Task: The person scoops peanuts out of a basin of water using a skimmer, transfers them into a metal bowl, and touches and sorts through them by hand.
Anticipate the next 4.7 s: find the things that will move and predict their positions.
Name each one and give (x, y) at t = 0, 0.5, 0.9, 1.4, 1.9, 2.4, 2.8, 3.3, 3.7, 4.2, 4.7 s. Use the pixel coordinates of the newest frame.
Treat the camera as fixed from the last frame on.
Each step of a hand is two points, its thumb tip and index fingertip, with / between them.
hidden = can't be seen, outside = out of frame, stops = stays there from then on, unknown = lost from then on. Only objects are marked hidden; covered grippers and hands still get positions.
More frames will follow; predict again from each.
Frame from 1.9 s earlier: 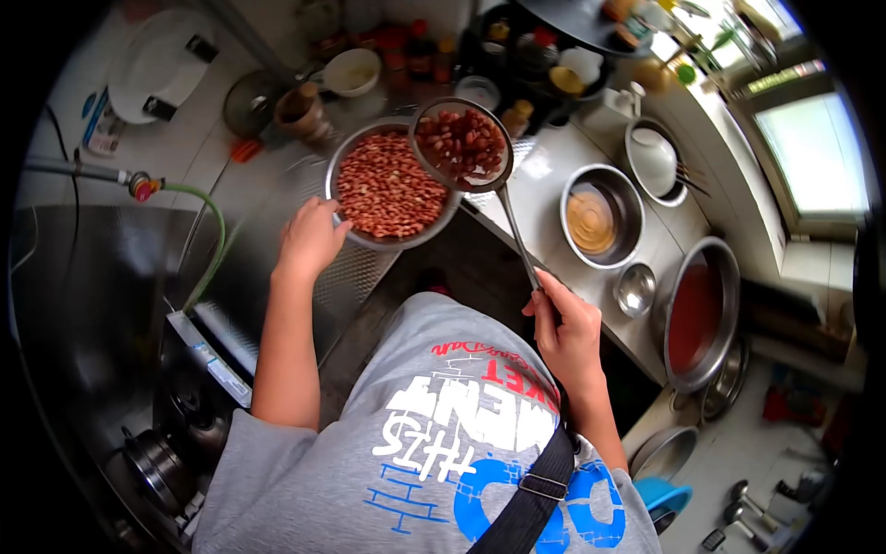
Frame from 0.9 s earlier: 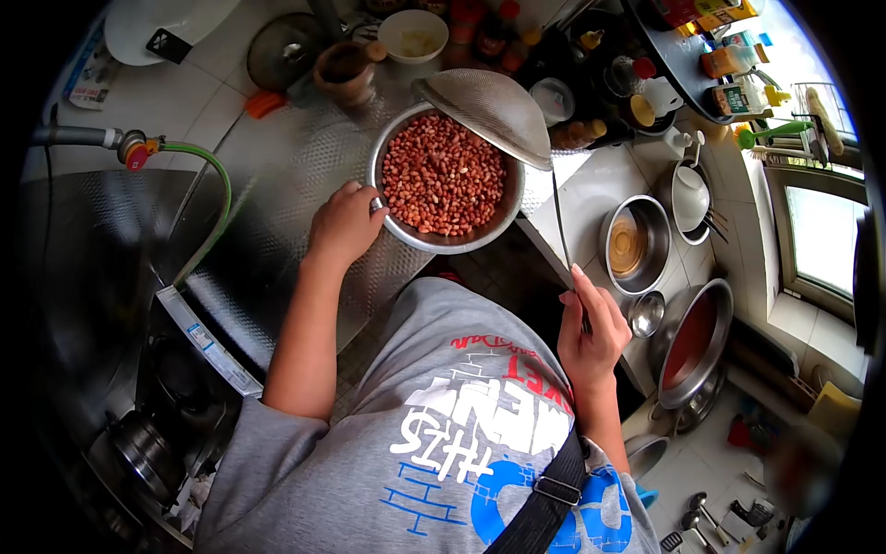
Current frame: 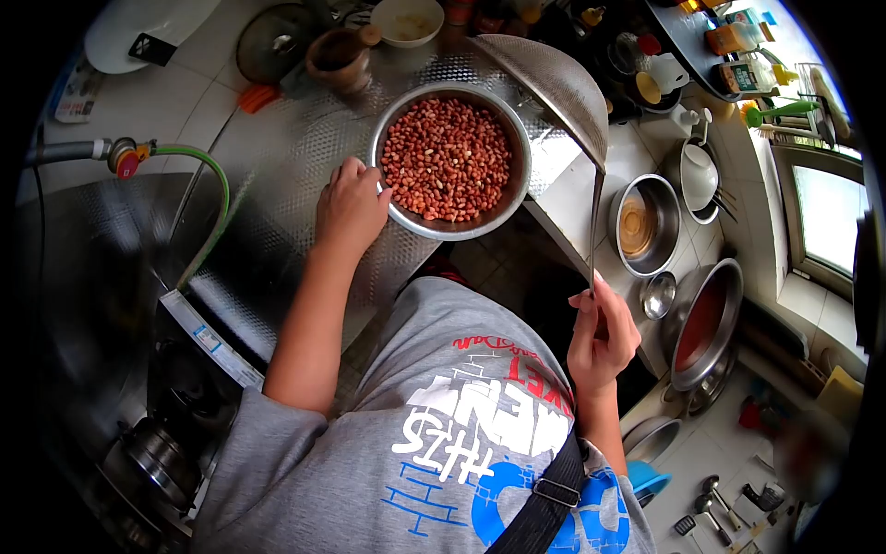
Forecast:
metal mesh skimmer: (561, 100) (539, 129) (506, 136) (495, 133) (515, 127) (552, 117) (565, 120) (548, 115) (553, 117) (553, 119) (559, 127)
left hand: (387, 190)/(376, 179) (459, 177)/(459, 157) (484, 157)/(494, 135) (465, 164)/(480, 151) (451, 166)/(453, 157) (462, 187)/(466, 163) (444, 202)/(445, 169) (440, 243)/(434, 214) (454, 254)/(447, 224) (452, 262)/(446, 227) (455, 265)/(447, 228)
right hand: (588, 296)/(593, 272) (571, 296)/(566, 275) (558, 300)/(559, 276) (554, 299)/(554, 276) (564, 298)/(566, 274) (577, 296)/(579, 271) (582, 296)/(584, 272) (574, 291)/(575, 268) (576, 294)/(578, 270) (576, 295)/(577, 272) (582, 300)/(583, 277)

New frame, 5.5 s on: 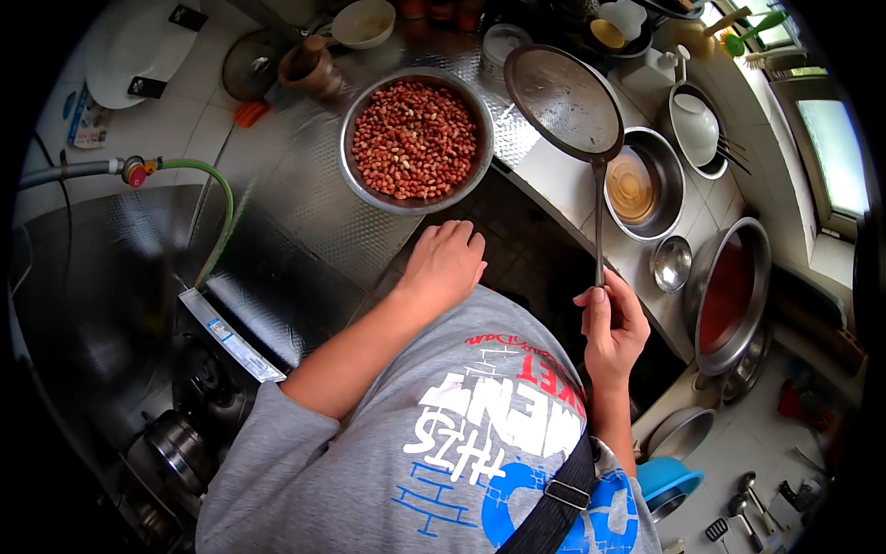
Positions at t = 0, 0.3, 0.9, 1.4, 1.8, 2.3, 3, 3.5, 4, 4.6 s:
metal mesh skimmer: (570, 114) (614, 131) (726, 209) (748, 350) (740, 344) (746, 332) (755, 303) (743, 289) (750, 328) (728, 331)
left hand: (479, 268)/(474, 243) (506, 281)/(502, 257) (560, 297)/(565, 270) (636, 342)/(646, 322) (677, 330)/(682, 318) (720, 247)/(720, 227) (717, 245)/(713, 231) (722, 245)/(722, 228) (719, 276)/(730, 262) (711, 309)/(703, 300)
right hand: (596, 290)/(597, 266) (621, 302)/(623, 280) (685, 335)/(689, 318) (702, 399)/(704, 390) (703, 399)/(704, 391) (717, 386)/(719, 381) (726, 342)/(730, 337) (723, 354)/(725, 345) (723, 378)/(727, 370) (716, 385)/(711, 382)

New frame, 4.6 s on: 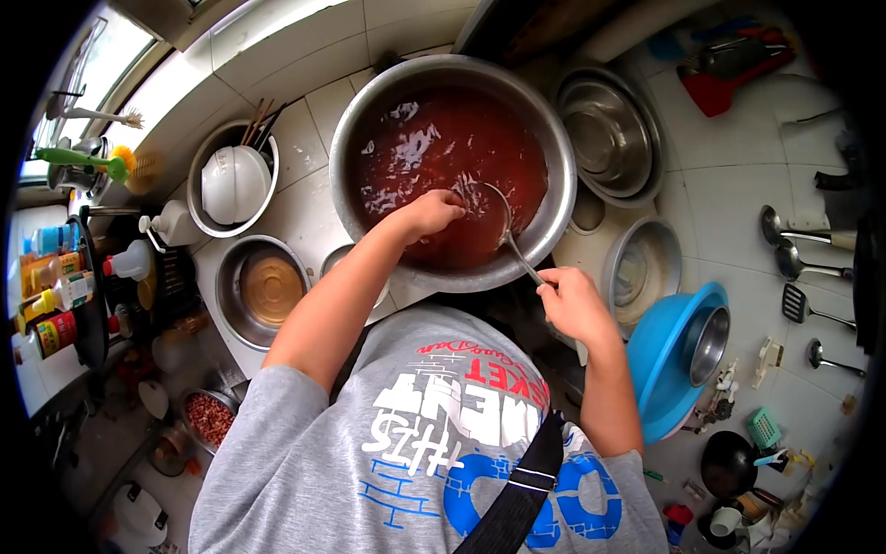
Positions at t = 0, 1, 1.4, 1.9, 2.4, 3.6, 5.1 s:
metal mesh skimmer: (485, 219) (503, 194) (488, 130) (408, 186) (480, 153) (426, 220) (481, 169)
scoop of red peanuts: hidden hidden hidden (402, 183) (474, 144) (411, 212) (472, 158)
left hand: (462, 209)/(454, 205) (401, 164)/(386, 149) (404, 143)/(390, 142) (409, 116)/(410, 118) (391, 138)/(388, 135) (419, 167)/(423, 168) (419, 185)/(421, 182)
right hand: (545, 285)/(541, 283) (534, 229)/(528, 223) (509, 199)/(508, 191) (479, 249)/(471, 242) (550, 246)/(540, 236) (490, 269)/(480, 268) (563, 302)/(553, 281)

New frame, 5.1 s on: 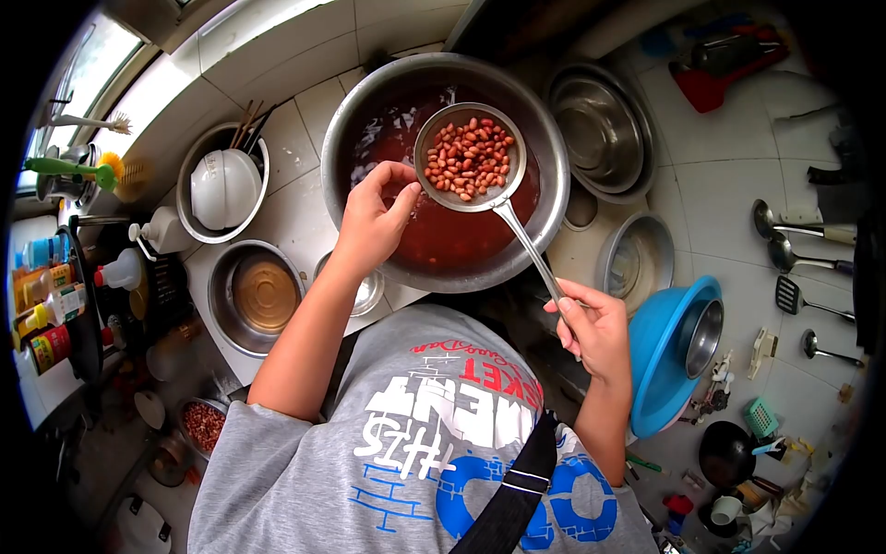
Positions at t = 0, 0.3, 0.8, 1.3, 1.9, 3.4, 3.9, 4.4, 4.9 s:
metal mesh skimmer: (476, 169) (473, 169) (468, 174) (468, 187) (462, 186) (471, 200) (567, 246) (552, 313) (297, 445)
scoop of red peanuts: (468, 158) (466, 158) (463, 164) (469, 173) (458, 177) (470, 182) (565, 233) (548, 305) (284, 445)
left hand: (415, 186)/(416, 183) (412, 184)/(412, 182) (429, 162)/(421, 149) (454, 158)/(446, 146) (423, 151)/(423, 145) (451, 212)/(450, 201) (535, 310)/(537, 302) (499, 378)/(500, 374) (312, 460)/(304, 460)
right hand: (562, 301)/(551, 280) (561, 304)/(552, 280) (558, 311)/(548, 287) (549, 318)/(539, 296) (551, 318)/(541, 295) (540, 336)/(533, 313) (594, 368)/(590, 348) (584, 412)/(579, 391) (438, 485)/(424, 472)

